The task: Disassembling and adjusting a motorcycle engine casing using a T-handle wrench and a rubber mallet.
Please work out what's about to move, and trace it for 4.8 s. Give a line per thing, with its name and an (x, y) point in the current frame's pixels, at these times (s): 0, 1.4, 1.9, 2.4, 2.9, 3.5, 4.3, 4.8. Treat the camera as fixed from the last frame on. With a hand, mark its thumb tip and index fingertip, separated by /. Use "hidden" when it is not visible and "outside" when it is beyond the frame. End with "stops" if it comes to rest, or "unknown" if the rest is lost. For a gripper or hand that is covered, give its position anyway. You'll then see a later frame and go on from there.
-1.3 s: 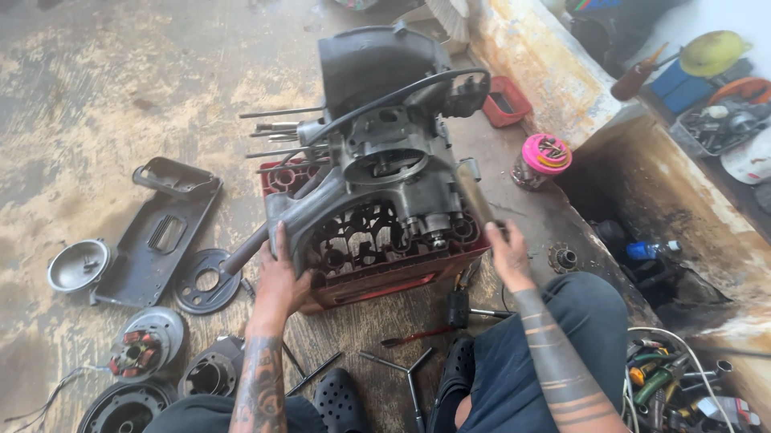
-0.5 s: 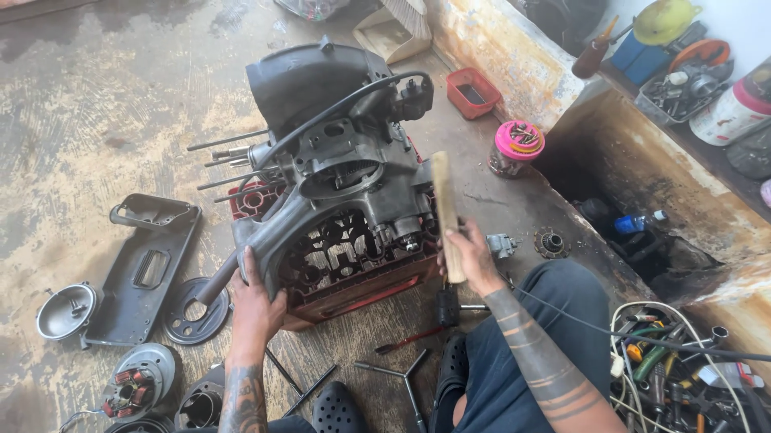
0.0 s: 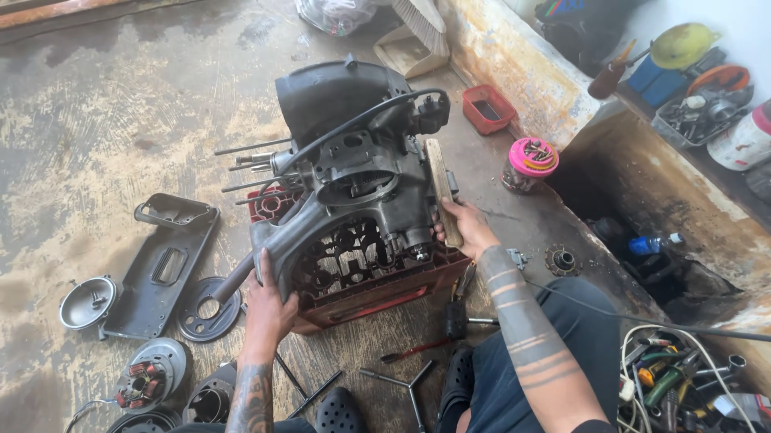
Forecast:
flat wooden stick: (442, 192) (435, 191) (427, 198) (450, 204) (441, 195) (439, 167) (449, 189) (442, 183)
right hand: (440, 200)/(441, 201) (439, 199)/(428, 210) (433, 205)/(416, 208) (445, 223)/(437, 237) (429, 228)/(438, 232) (433, 203)/(446, 212) (440, 219)/(454, 226) (435, 215)/(450, 221)

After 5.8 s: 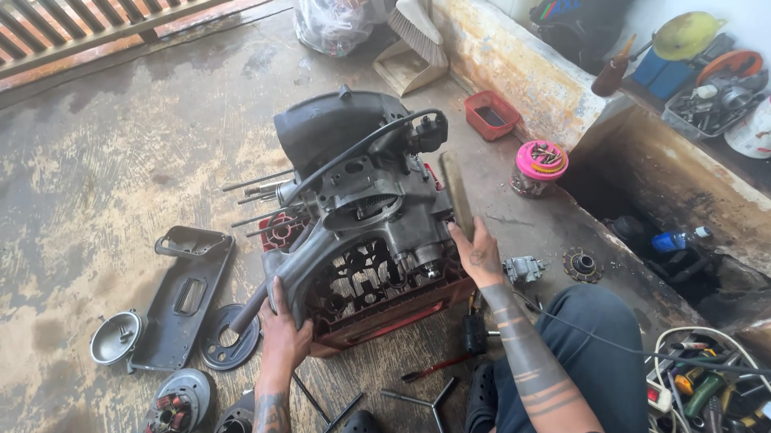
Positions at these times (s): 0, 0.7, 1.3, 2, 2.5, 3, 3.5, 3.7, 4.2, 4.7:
flat wooden stick: (458, 200) (454, 224) (446, 216) (447, 214) (437, 212) (445, 215) (443, 218) (456, 220) (450, 214) (444, 214)
right hand: (450, 225)/(459, 231) (457, 238)/(474, 254) (450, 241)/(442, 241) (445, 238)/(451, 231) (434, 240)/(439, 230) (443, 239)/(449, 234) (451, 247)/(451, 232) (466, 232)/(457, 231) (462, 230)/(453, 240) (450, 234)/(447, 234)

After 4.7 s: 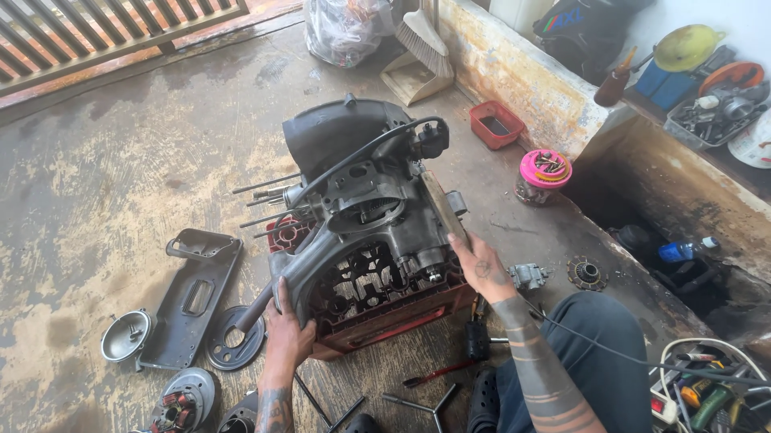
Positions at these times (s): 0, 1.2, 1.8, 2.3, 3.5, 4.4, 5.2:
flat wooden stick: (447, 216) (443, 192) (444, 191) (447, 199) (455, 229) (460, 224) (457, 222)
right hand: (453, 235)/(450, 236) (448, 181)/(441, 202) (439, 182)/(449, 205) (448, 212)/(453, 222) (465, 240)/(451, 229) (461, 251)/(471, 224) (464, 252)/(465, 225)

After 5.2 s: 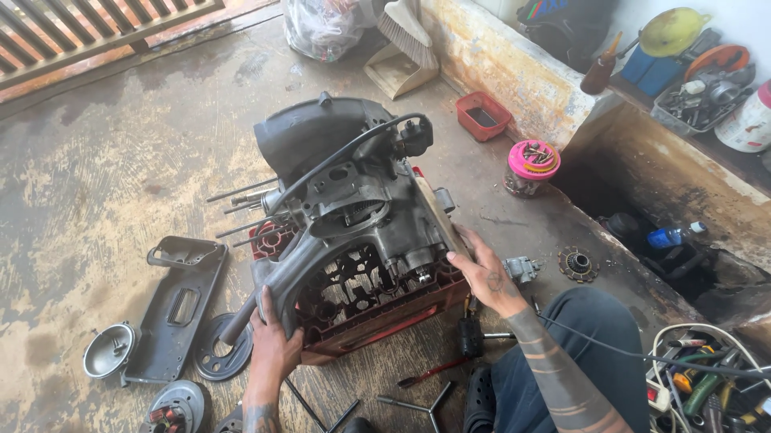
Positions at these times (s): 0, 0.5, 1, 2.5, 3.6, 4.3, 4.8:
flat wooden stick: (442, 223) (440, 224) (441, 224) (427, 208) (440, 220) (461, 243) (448, 239)
right hand: (450, 253)/(450, 224) (449, 253)/(447, 224) (447, 258)/(450, 223) (428, 241)/(441, 205) (446, 233)/(436, 223) (472, 274)/(478, 239) (445, 273)/(456, 236)

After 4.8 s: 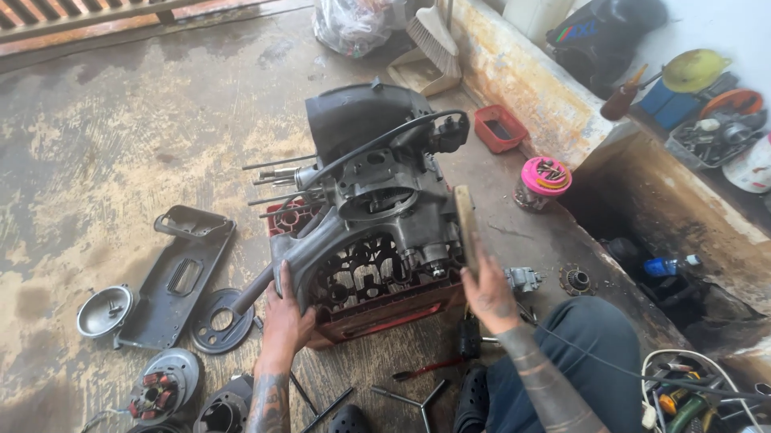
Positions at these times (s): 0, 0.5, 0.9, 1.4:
flat wooden stick: (469, 233) (472, 237) (469, 244) (445, 264)
right hand: (462, 265)/(476, 232) (482, 282)/(477, 235) (486, 288)/(477, 244) (475, 306)/(452, 266)

